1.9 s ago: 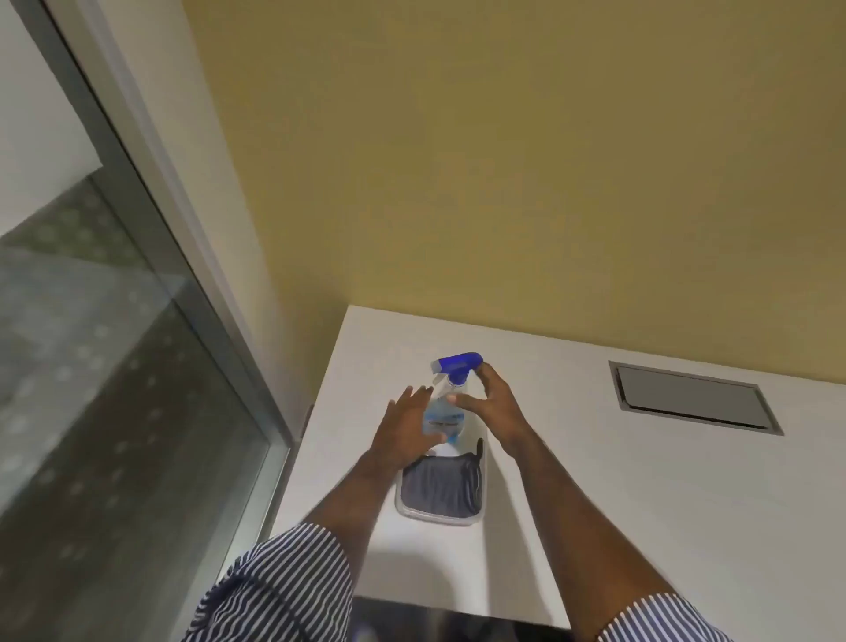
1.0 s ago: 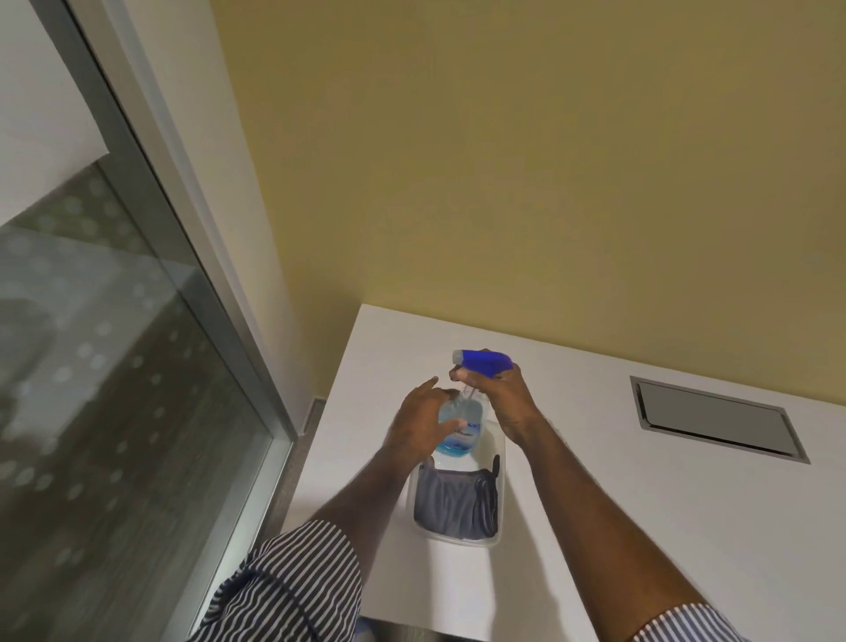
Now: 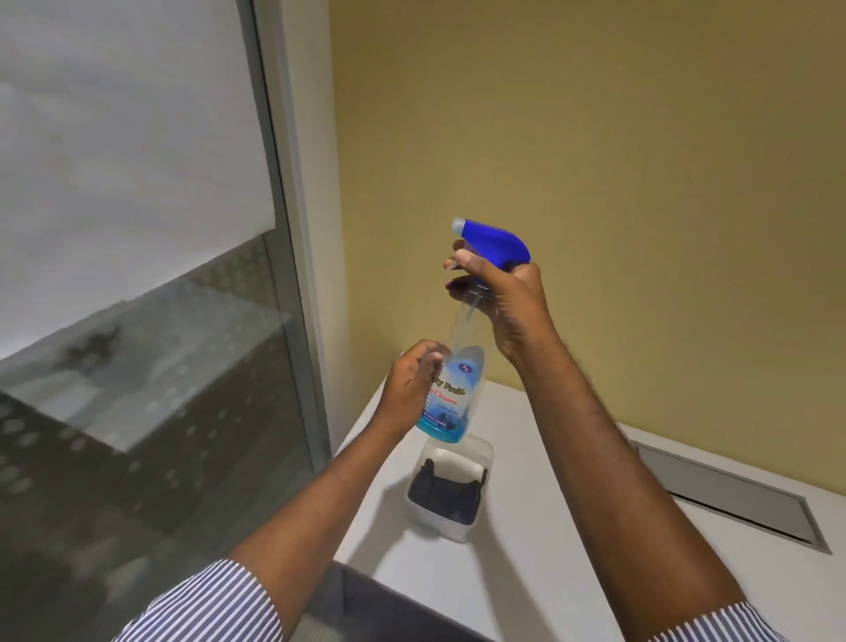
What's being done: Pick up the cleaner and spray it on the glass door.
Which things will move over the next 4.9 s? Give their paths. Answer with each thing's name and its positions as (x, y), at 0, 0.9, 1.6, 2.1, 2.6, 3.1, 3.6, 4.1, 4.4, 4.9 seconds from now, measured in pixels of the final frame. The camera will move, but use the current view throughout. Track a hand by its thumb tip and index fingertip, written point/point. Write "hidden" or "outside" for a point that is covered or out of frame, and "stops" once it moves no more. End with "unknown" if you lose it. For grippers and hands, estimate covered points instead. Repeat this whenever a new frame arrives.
spray bottle with blue trigger: (464, 344) outside hidden hidden hidden hidden hidden hidden hidden hidden
left hand: (443, 346)/(448, 353) outside unknown
right hand: (458, 256)/(462, 246) outside unknown

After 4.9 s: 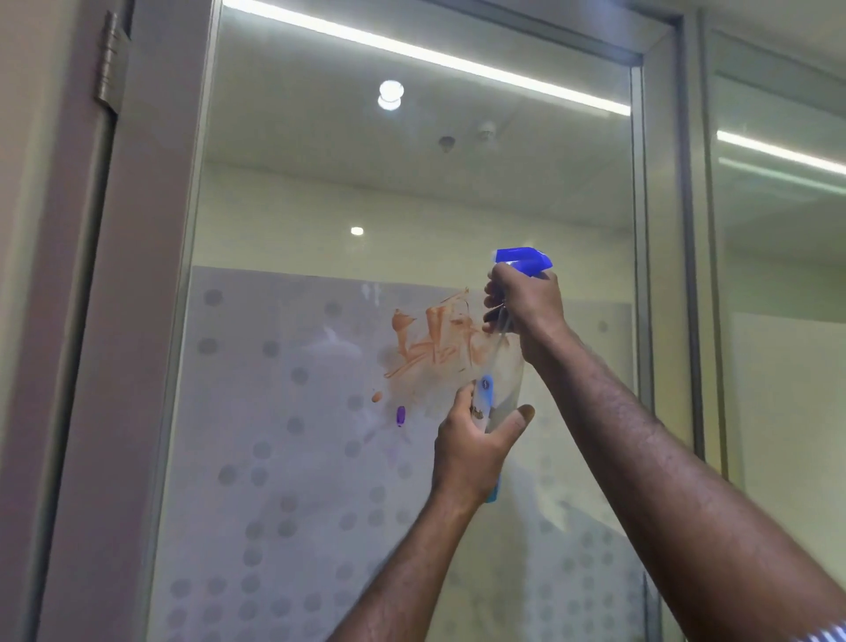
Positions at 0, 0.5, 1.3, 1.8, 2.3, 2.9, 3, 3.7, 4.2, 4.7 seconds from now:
spray bottle with blue trigger: (501, 375) (531, 390) (648, 471) outside outside outside outside outside outside outside
left hand: (530, 405)/(494, 380) (561, 419)/(517, 393) (692, 515)/(633, 470) outside outside outside outside outside outside outside
right hand: (494, 279)/(490, 288) (520, 293)/(514, 304) (624, 351)/(622, 357) (828, 416)/(817, 424) outside outside outside outside outside outside

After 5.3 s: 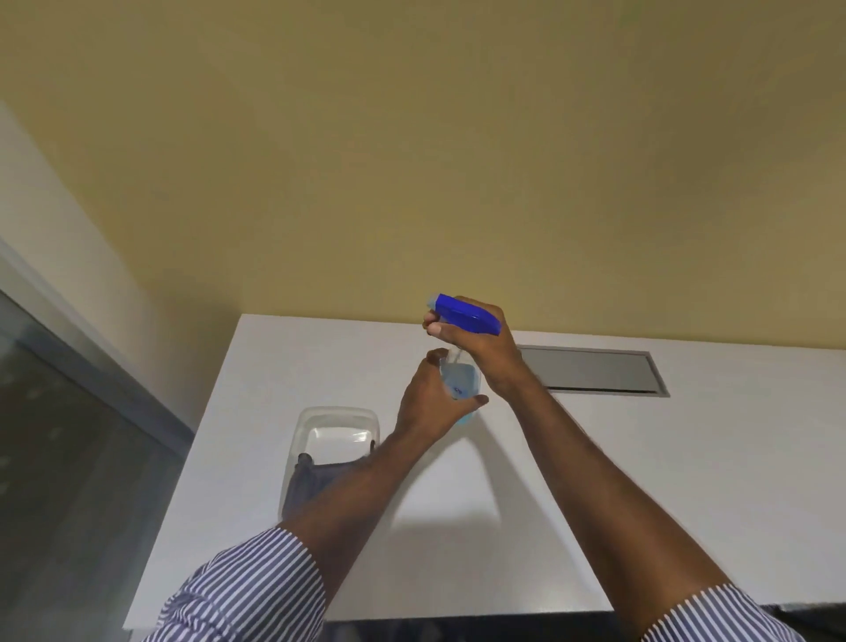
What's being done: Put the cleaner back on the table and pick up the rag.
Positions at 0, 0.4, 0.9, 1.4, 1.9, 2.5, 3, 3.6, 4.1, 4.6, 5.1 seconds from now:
spray bottle with blue trigger: (460, 367) (450, 387) (444, 402) (447, 405) stops
dark grey rag: (315, 482) (315, 482) (315, 482) (315, 482) (315, 482) (315, 482) (315, 482) (315, 482) (315, 482) (327, 495) (323, 487)
left hand: (490, 395)/(446, 356) (472, 412)/(449, 379) (464, 429)/(442, 393) (464, 435)/(442, 397) (464, 439)/(441, 399) (447, 436)/(424, 393) (382, 494)/(363, 442) (309, 480)/(289, 435) (322, 487)/(304, 445) (310, 477)/(300, 444) (309, 480)/(294, 443)
right hand: (433, 328)/(430, 313) (438, 359)/(435, 356) (432, 372)/(429, 366) (433, 379)/(432, 371) (439, 388)/(442, 367) (473, 419)/(488, 388) (409, 501)/(422, 463) (335, 475)/(345, 441) (323, 483)/(343, 463) (320, 484)/(332, 468) (314, 479)/(325, 458)

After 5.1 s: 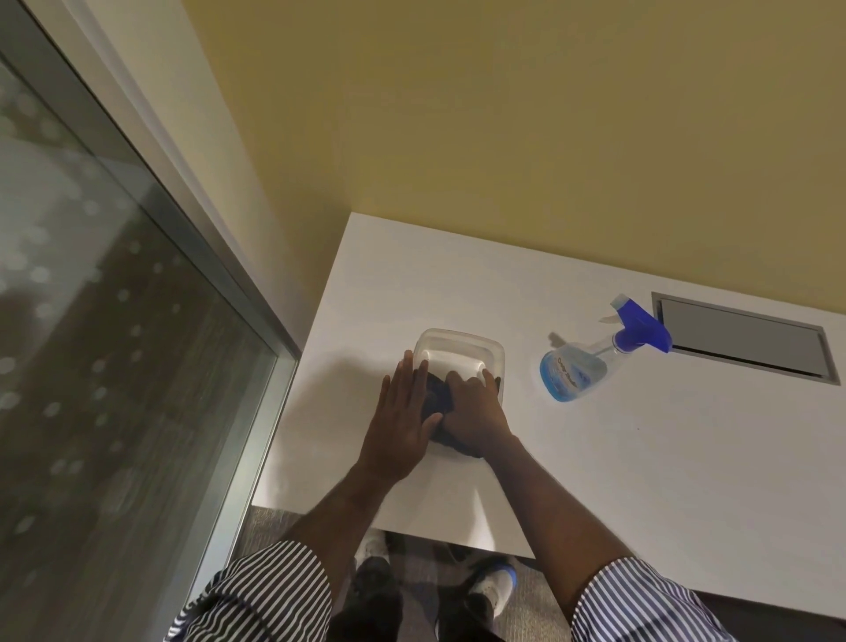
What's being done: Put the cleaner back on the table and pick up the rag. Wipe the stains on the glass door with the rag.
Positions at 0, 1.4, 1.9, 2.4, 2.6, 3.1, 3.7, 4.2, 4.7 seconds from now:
dark grey rag: (446, 416) hidden (506, 552) outside outside hidden hidden hidden hidden

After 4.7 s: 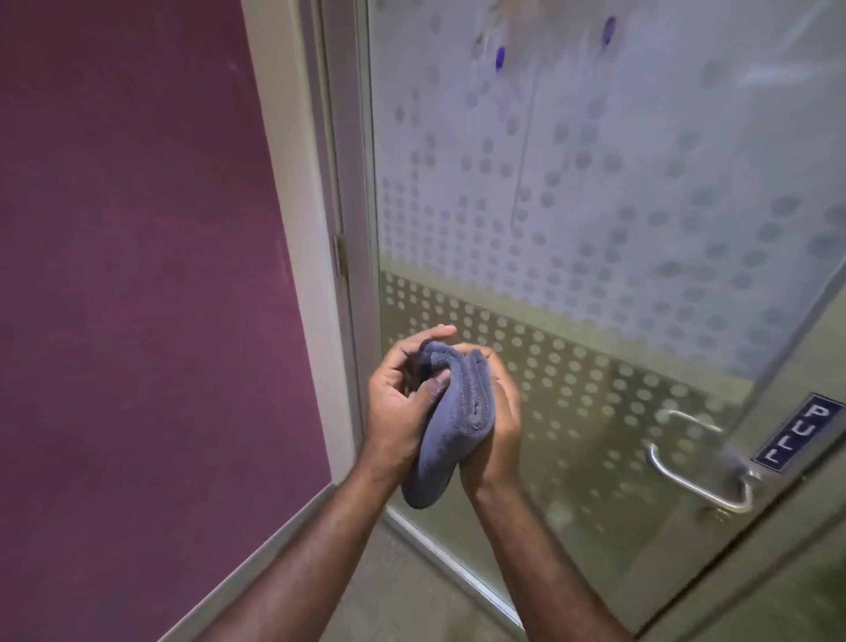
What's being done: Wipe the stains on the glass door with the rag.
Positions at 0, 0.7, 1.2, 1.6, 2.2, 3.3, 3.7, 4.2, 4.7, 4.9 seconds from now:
dark grey rag: (449, 418) (466, 274) (502, 195) (484, 182) (486, 181) (456, 172) (547, 157) (436, 217) (465, 190) (435, 278)
left hand: (449, 365)/(443, 341) (432, 231)/(416, 226) (438, 213)/(426, 213) (433, 221)/(421, 221) (416, 121)/(400, 77) (406, 145)/(404, 90) stops
right hand: (471, 363)/(447, 361) (545, 241)/(538, 245) (504, 217)/(501, 176) (472, 186)/(487, 155) (444, 193)/(485, 142) (428, 177)/(426, 138) (532, 148)/(553, 101) (411, 222)/(406, 189) (441, 194)/(441, 161) (428, 285)/(407, 252)

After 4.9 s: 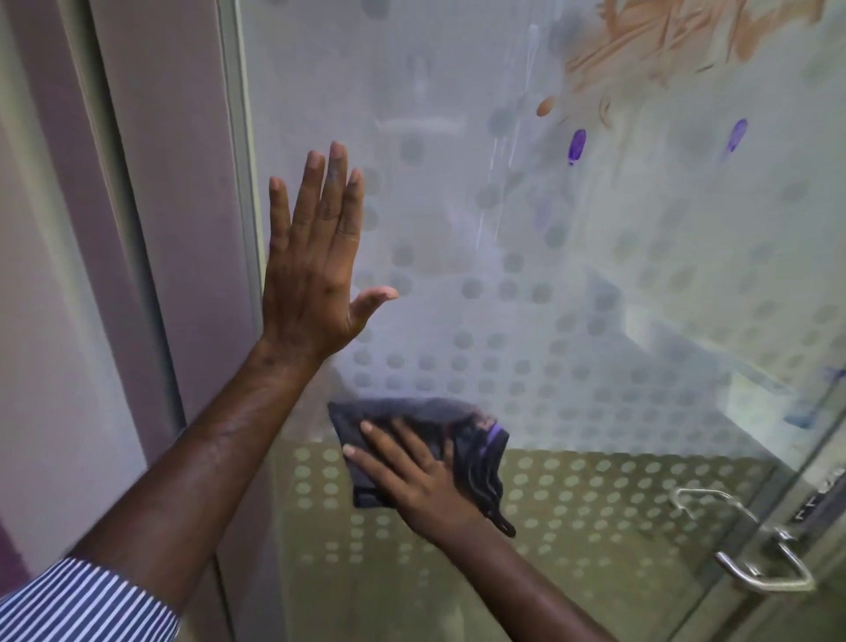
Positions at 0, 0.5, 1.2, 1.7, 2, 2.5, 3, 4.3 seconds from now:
dark grey rag: (420, 457) (490, 282) (617, 222) (780, 137) (685, 97) (675, 109) (629, 125) outside
left hand: (405, 277)/(358, 171) (400, 281)/(360, 174) (434, 209)/(373, 95) (463, 84)/outside (461, 87)/outside (454, 96)/outside (454, 90)/outside (455, 100)/outside
right hand: (396, 463)/(362, 433) (405, 282)/(425, 224) (542, 211)/(569, 145) (705, 120)/(776, 23) (591, 83)/outside (620, 124)/(668, 10) (566, 135)/(619, 33) outside

